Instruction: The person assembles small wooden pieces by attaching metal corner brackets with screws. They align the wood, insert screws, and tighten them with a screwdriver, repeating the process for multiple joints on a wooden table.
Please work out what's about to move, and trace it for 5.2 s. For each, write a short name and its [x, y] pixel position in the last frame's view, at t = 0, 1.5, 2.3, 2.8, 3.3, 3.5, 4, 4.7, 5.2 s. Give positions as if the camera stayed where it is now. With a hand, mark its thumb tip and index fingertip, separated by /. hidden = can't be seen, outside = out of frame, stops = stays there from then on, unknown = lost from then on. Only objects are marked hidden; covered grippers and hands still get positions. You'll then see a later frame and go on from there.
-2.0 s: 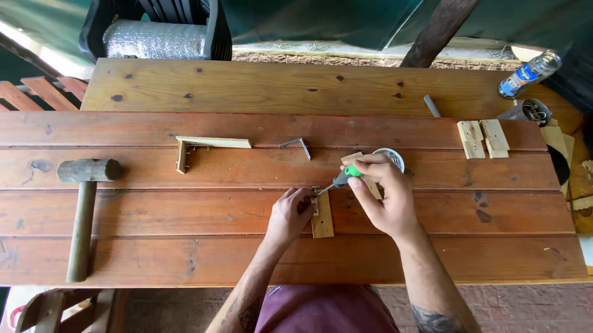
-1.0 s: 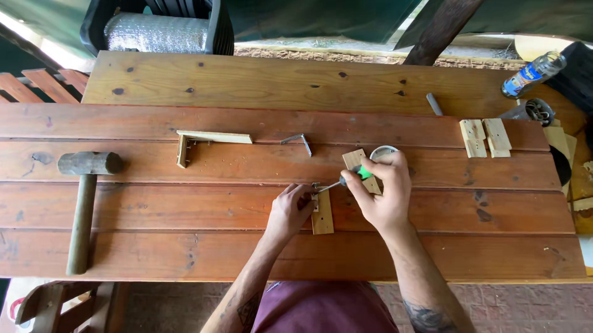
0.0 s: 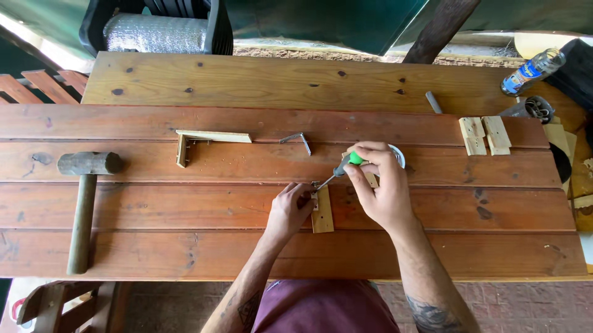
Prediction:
green and black screwdriver: [339, 171] [344, 175] [341, 175] [337, 174] [338, 181] [346, 183] [327, 187] [337, 190] [333, 187]
right hand: [347, 166]/[354, 149] [354, 172]/[354, 152] [353, 172]/[359, 163] [348, 173]/[352, 164] [343, 179]/[345, 167] [362, 183]/[360, 179] [355, 184]/[356, 186] [374, 192]/[345, 191] [364, 187]/[355, 188]

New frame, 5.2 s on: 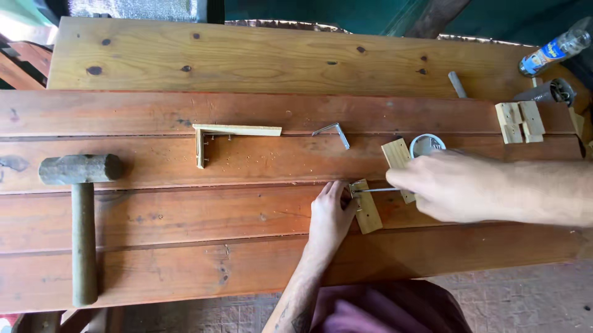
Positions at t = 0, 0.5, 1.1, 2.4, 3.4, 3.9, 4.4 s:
green and black screwdriver: [387, 190] [376, 185] [402, 177] [394, 190] [493, 197] stops
small silver screw: [356, 191] [354, 190] [353, 189] [374, 193] hidden hidden hidden
left hand: [354, 202]/[350, 187] [355, 202]/[349, 188] [355, 202]/[350, 189] [362, 200]/[355, 189] [358, 201]/[353, 181] [362, 199]/[358, 194] [363, 201]/[364, 197]
right hand: [429, 191]/[418, 193] [417, 175]/[401, 184] [413, 185]/[407, 180] [411, 193]/[420, 191] [453, 169]/[456, 167] [423, 154]/[423, 154] [425, 154]/[426, 154]

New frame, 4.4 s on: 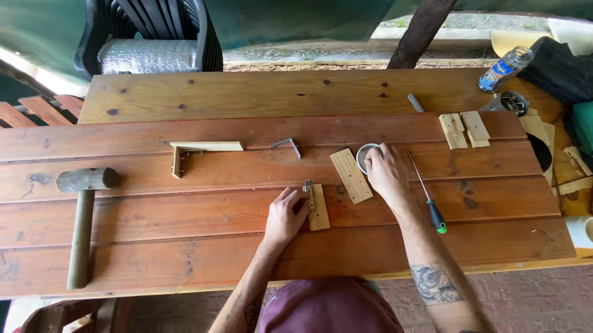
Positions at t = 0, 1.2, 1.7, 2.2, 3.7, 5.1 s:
green and black screwdriver: [427, 196] [427, 196] [427, 196] [466, 184] [322, 193] [321, 193]
right hand: [369, 162]/[370, 162] [317, 203]/[318, 202] [374, 181]/[373, 179] [473, 191]/[489, 176] [326, 199]/[321, 182] [320, 199]/[324, 187]

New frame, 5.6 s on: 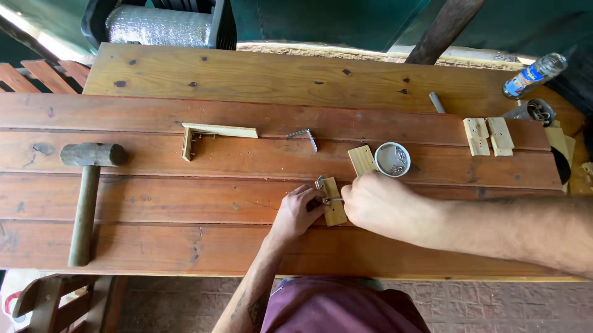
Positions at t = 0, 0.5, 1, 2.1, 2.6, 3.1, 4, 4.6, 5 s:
green and black screwdriver: [339, 199] [341, 193] [343, 187] [343, 186] [348, 179] [346, 190] [349, 191] [355, 189] [349, 199]
short wooden piece: [333, 202] [334, 194] [339, 191] stops
metal corner bracket: [322, 187] [323, 187] [325, 187] [327, 185] [328, 186] [325, 198] stops
small silver screw: [327, 201] [330, 194] [333, 188] [333, 186] [334, 184] [336, 192] [335, 194] [335, 192] [337, 196]
left hand: [326, 208]/[326, 197] [332, 209]/[331, 196] [336, 205]/[331, 195] [338, 205]/[333, 196] [337, 201]/[333, 194] [329, 208]/[333, 179] stops
right hand: [368, 199]/[367, 209] [365, 193]/[374, 200] [376, 197]/[382, 200] [369, 199]/[369, 200] [379, 179]/[381, 186] [374, 194]/[382, 197] [392, 197]/[376, 197] [395, 192]/[371, 185] [384, 220]/[396, 213]

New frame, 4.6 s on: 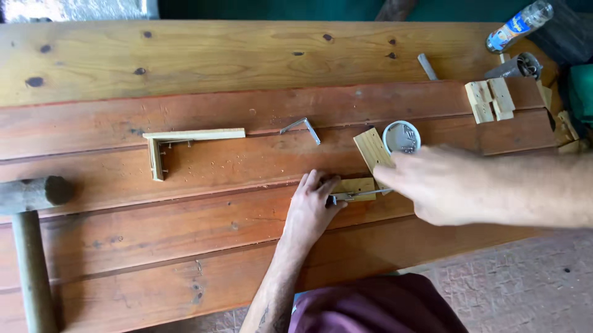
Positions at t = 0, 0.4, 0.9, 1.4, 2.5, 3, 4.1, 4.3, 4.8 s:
green and black screwdriver: [380, 191] [367, 199] [367, 193] [379, 191] [456, 175] stops
short wooden piece: [354, 190] [353, 190] [353, 189] [356, 190] [358, 198] [337, 204] [298, 211] [300, 203] [336, 190]
longer wooden piece with drilled holes: [376, 157] [376, 157] [376, 157] [376, 157] [376, 157] [376, 157] [335, 190] [329, 201] [326, 201]
metal corner bracket: [338, 198] [338, 199] [339, 198] [341, 197] [340, 188] [346, 194] [317, 203] [308, 210] [337, 200]
left hand: [343, 203]/[339, 178] [343, 205]/[341, 178] [343, 204]/[339, 180] [347, 203]/[341, 180] [343, 208]/[345, 204] [334, 229]/[334, 221] [298, 211]/[269, 175] [310, 214]/[289, 175] [329, 201]/[328, 166]
right hand: [426, 189]/[395, 183] [410, 219]/[422, 209] [412, 195]/[412, 206] [393, 183]/[392, 192] [451, 185]/[462, 177] [410, 191]/[416, 178] [350, 201]/[335, 183] [337, 219]/[328, 190] [336, 221]/[330, 201]

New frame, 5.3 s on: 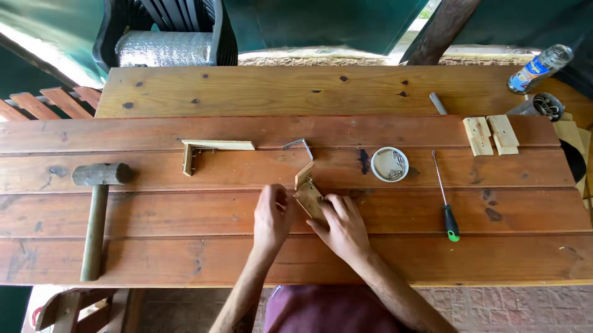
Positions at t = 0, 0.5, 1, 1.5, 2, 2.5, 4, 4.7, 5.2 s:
short wooden piece: [304, 173] [304, 173] [313, 172] [310, 176] [307, 175] [319, 167] [320, 173] [323, 174] [332, 164]
longer wooden piece with drilled holes: [312, 202] [318, 221] [317, 220] [313, 217] [315, 215] [314, 214] [297, 201] [279, 207] [289, 222]
metal corner bracket: [309, 185] [309, 185] [316, 187] [311, 187] [311, 186] [322, 185] [321, 190] [321, 190] [327, 184]
left hand: [289, 199]/[284, 188] [313, 203]/[310, 196] [314, 203]/[310, 193] [309, 210]/[301, 190] [309, 209]/[303, 193] [307, 207]/[303, 194] [297, 213]/[292, 203] [268, 210]/[266, 198] [277, 215]/[284, 214]
right hand: [312, 219]/[316, 204] [326, 207]/[321, 204] [321, 196]/[322, 182] [312, 193]/[321, 188] [313, 189]/[320, 187] [326, 182]/[330, 178] [324, 187]/[328, 183] [324, 185]/[331, 186] [330, 179]/[335, 181]

